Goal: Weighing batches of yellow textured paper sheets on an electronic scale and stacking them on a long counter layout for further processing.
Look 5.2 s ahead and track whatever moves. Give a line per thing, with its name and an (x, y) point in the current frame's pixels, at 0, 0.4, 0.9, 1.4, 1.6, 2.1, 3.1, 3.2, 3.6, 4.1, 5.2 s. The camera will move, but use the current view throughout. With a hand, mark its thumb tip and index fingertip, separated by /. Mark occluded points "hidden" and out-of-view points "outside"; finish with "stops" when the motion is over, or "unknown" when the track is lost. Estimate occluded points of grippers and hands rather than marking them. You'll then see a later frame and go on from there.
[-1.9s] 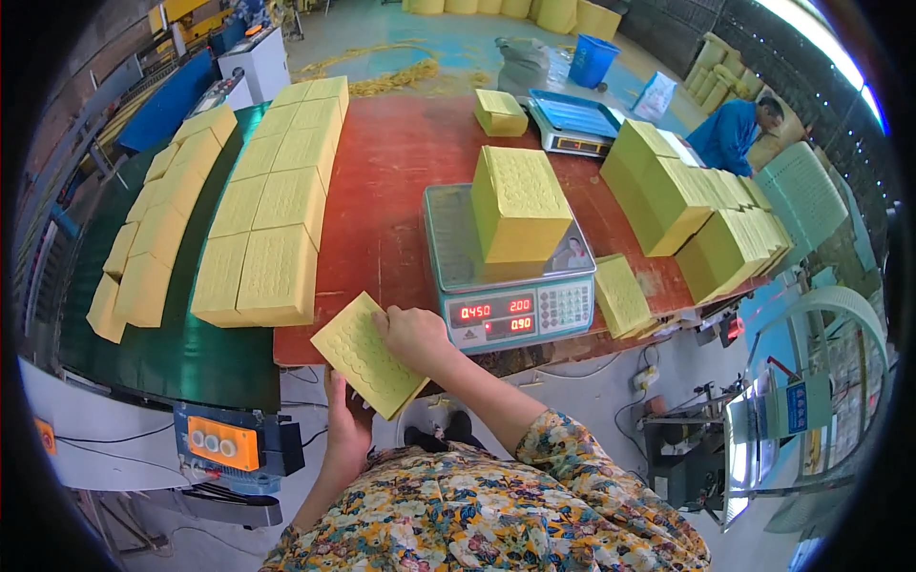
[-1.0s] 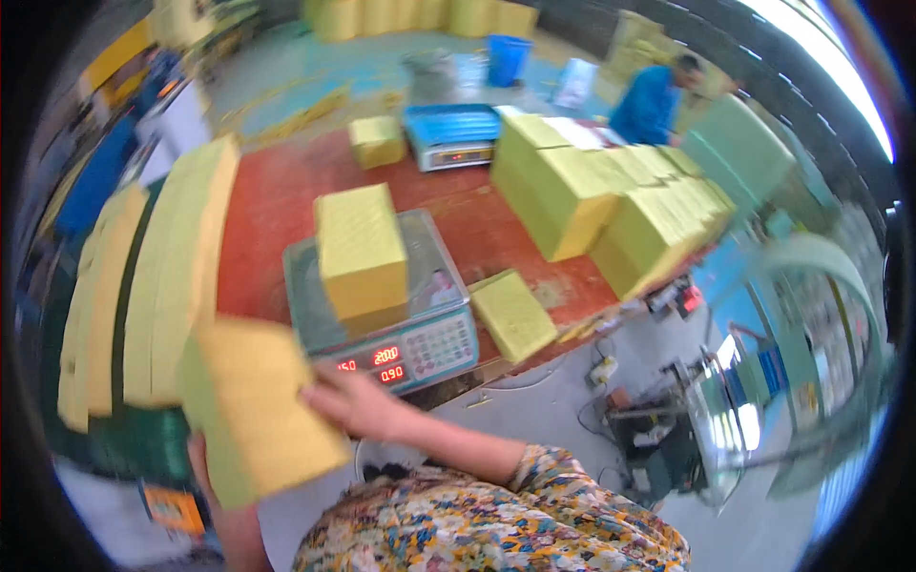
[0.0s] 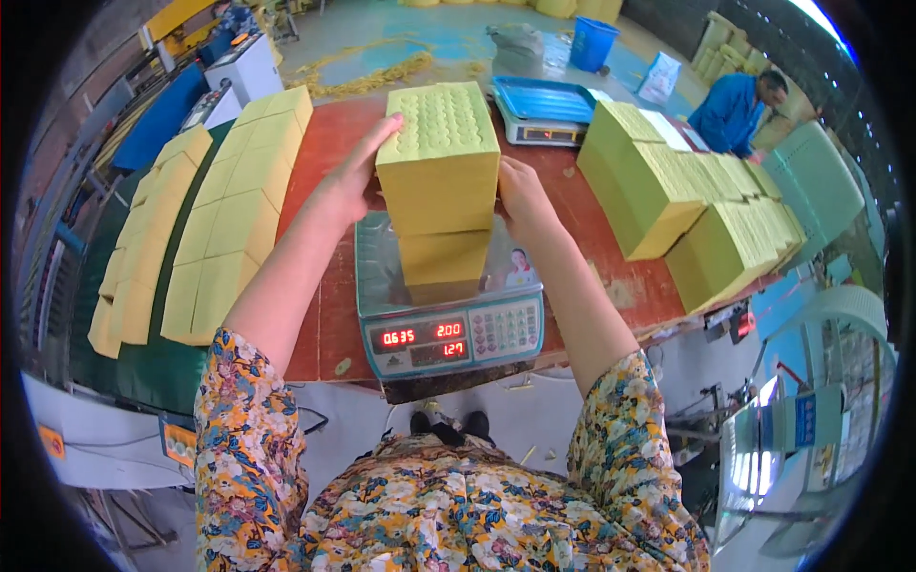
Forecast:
stack of yellow embossed paper: (439, 154) (450, 166) (459, 163) (428, 167) (431, 166) (437, 163) (437, 177) (437, 177) (437, 177) (437, 177) (419, 180)
left hand: (398, 119)/(415, 139) (405, 123)/(422, 144) (394, 124)/(409, 142) (380, 187)/(397, 182) (390, 186)/(408, 181) (403, 191)/(417, 188) (329, 266)/(369, 246) (297, 291)/(342, 269) (307, 344)/(357, 321) (331, 345)/(385, 328) (364, 182)/(382, 171)
right hand: (487, 166)/(469, 164) (488, 170)/(476, 166) (486, 173)/(478, 166) (476, 180)/(462, 170) (482, 179)/(466, 169) (483, 176)/(469, 165) (521, 290)/(509, 270) (532, 312)/(518, 294) (537, 338)/(518, 328) (538, 344)/(521, 338) (498, 236)/(489, 229)

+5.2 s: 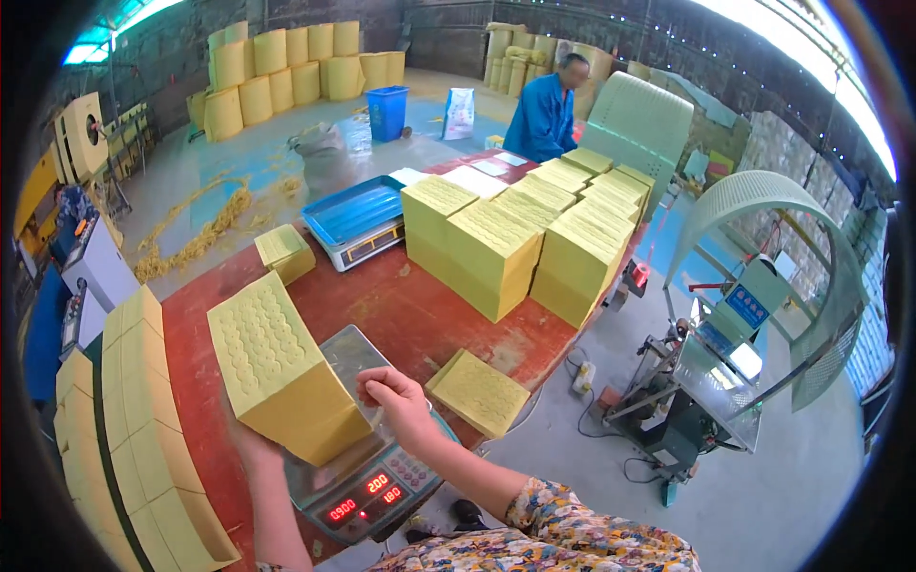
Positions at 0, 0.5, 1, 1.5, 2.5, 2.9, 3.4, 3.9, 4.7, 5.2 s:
stack of yellow embossed paper: (275, 360) (284, 369) (318, 406) (328, 389) (355, 438) (510, 339) (544, 304) (565, 299) (548, 279) (554, 281)
stack of yellow embossed paper: (326, 432) (335, 447) (382, 484) (387, 471) (425, 436) (509, 395) (571, 358) hidden hidden (545, 326)
left hand: (231, 390)/(240, 369) (264, 398)/(271, 374) (304, 427)/(306, 389) (238, 385)/(224, 348) (300, 399)/(331, 382) (480, 306)/(482, 302) (532, 280)/(512, 277) (592, 314)/(586, 278) (582, 314)/(574, 274) (586, 340)/(582, 308)
right hand: (367, 386)/(356, 382) (356, 391)/(345, 386) (400, 423)/(388, 418) (437, 449)/(426, 442) (450, 453)/(411, 456) (566, 368)/(534, 371) (576, 342)/(554, 350) (572, 383)/(560, 390) (554, 359)/(542, 367) (555, 378)/(547, 391)

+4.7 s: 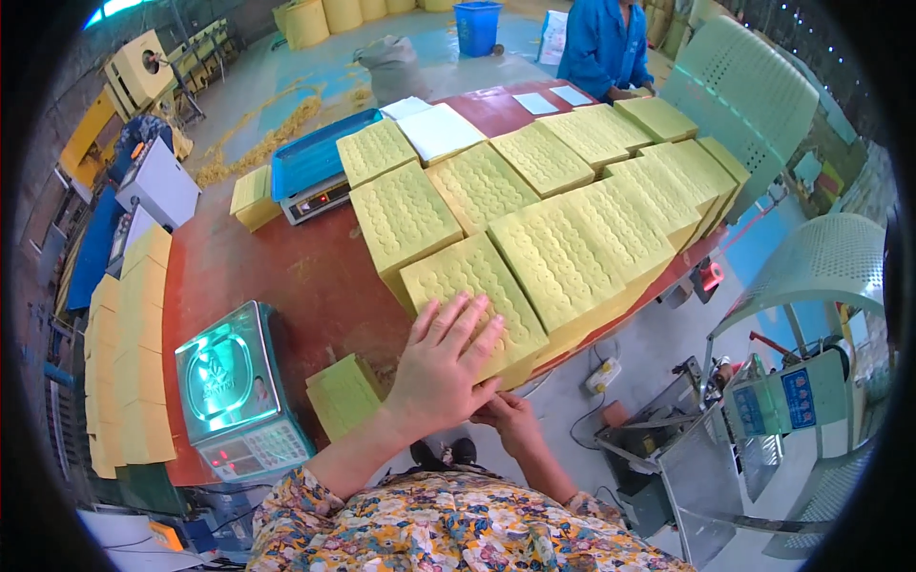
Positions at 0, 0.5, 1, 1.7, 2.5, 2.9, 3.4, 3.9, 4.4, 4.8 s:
stack of yellow embossed paper: (145, 432) (145, 432) (145, 432) (145, 432) (145, 432) (141, 434) (162, 429) (175, 443) (173, 453) (187, 458)
left hand: (495, 382)/(497, 321) (463, 429)/(464, 390) (348, 484)/(341, 463) (290, 530)/(280, 515) (212, 527)/(198, 513) (147, 453)/(134, 443) (157, 442)/(143, 429) (177, 465)/(158, 446) (179, 474)/(163, 453) (187, 463)/(171, 439)
right hand: (488, 394)/(475, 394) (460, 426)/(449, 434) (381, 455)/(375, 458) (289, 518)/(286, 517) (223, 518)/(222, 520) (136, 442)/(136, 439) (143, 423)/(143, 417) (162, 439)/(159, 428) (175, 467)/(167, 456) (216, 487)/(213, 479)

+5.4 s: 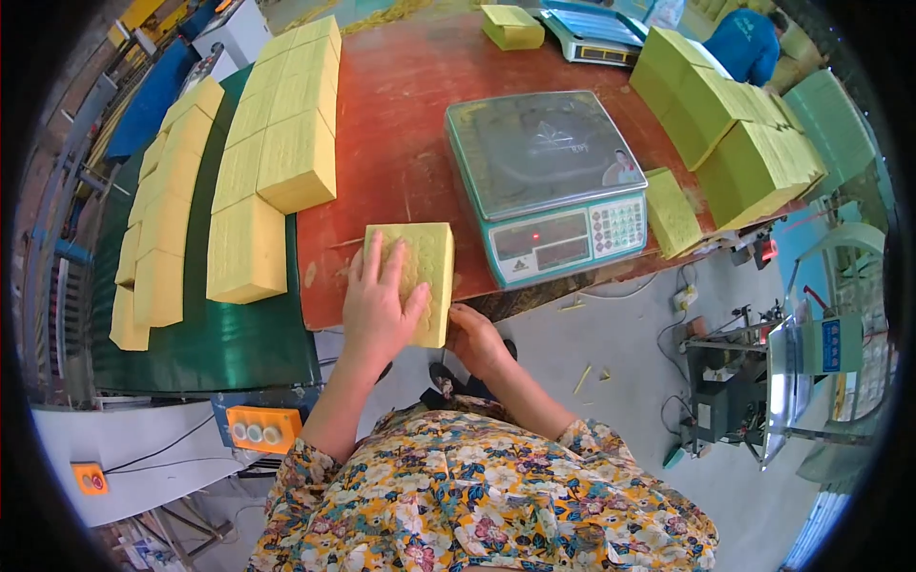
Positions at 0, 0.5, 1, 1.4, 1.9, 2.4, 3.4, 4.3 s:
stack of yellow embossed paper: (409, 282) (397, 246) (555, 115) (549, 114) (560, 113) stops
stack of yellow embossed paper: (298, 164) (298, 164) (298, 164) (298, 164) (298, 164) (298, 164) (399, 214) (394, 308)
left hand: (416, 287)/(394, 246) (334, 276)/(354, 250) (511, 122)/(531, 114) (524, 137)/(540, 127) (590, 166)/(571, 135) (394, 162)/(371, 141) (388, 246)/(373, 192) (375, 341)/(380, 322)
right hand: (451, 309)/(436, 307) (477, 287)/(466, 260) (613, 114)/(604, 94) (591, 99)/(579, 83) (584, 127)/(574, 107) (397, 148)/(380, 131) (389, 177)/(404, 180) (404, 290)/(409, 246)

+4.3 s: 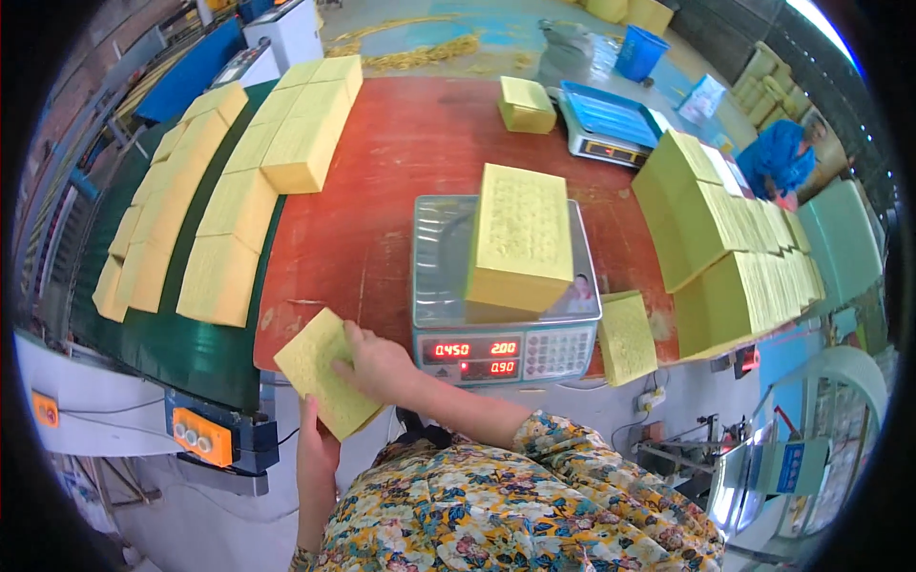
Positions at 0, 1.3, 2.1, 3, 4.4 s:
stack of yellow embossed paper: (520, 240) (520, 240) (520, 240) (514, 279) (525, 277)
stack of yellow embossed paper: (332, 372) (539, 178) (532, 183) stops
left hand: (306, 398)/(318, 380) (516, 137)/(514, 157) (494, 142)/(501, 163) (452, 204)/(468, 196) (407, 281)/(427, 264)
right hand: (338, 364)/(354, 323) (585, 194)/(562, 193) (576, 207)/(558, 207) (585, 229)/(558, 214) (601, 320)/(583, 318)

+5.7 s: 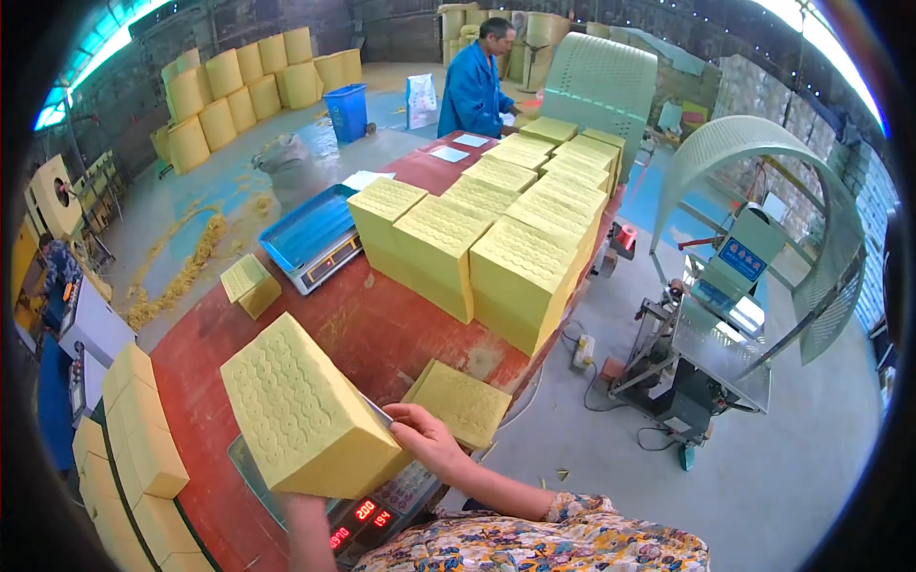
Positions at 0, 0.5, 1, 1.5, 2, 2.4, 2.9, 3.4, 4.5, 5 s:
stack of yellow embossed paper: (365, 469) (372, 446) (383, 436) (405, 332) (388, 326) (401, 320) (384, 298) (359, 292) stops
stack of yellow embossed paper: (301, 405) (298, 410) (304, 415) (332, 340) (334, 285) (361, 273) (349, 246) stops
left hand: (261, 444)/(273, 414) (249, 418)/(265, 401) (254, 421)/(279, 411) (282, 357)/(299, 348) (317, 289)/(331, 296) (354, 272)/(343, 283) (342, 243)/(343, 251) (258, 381)/(240, 365) (162, 446)/(154, 447) (152, 444)/(149, 445)
right hand: (397, 426)/(388, 411) (409, 444)/(409, 436) (418, 437)/(410, 429) (435, 349)/(418, 351) (409, 303)/(399, 312) (412, 337)/(412, 332) (391, 313)/(393, 308) (290, 395)/(274, 392) (154, 434)/(145, 421) (160, 432)/(154, 420)

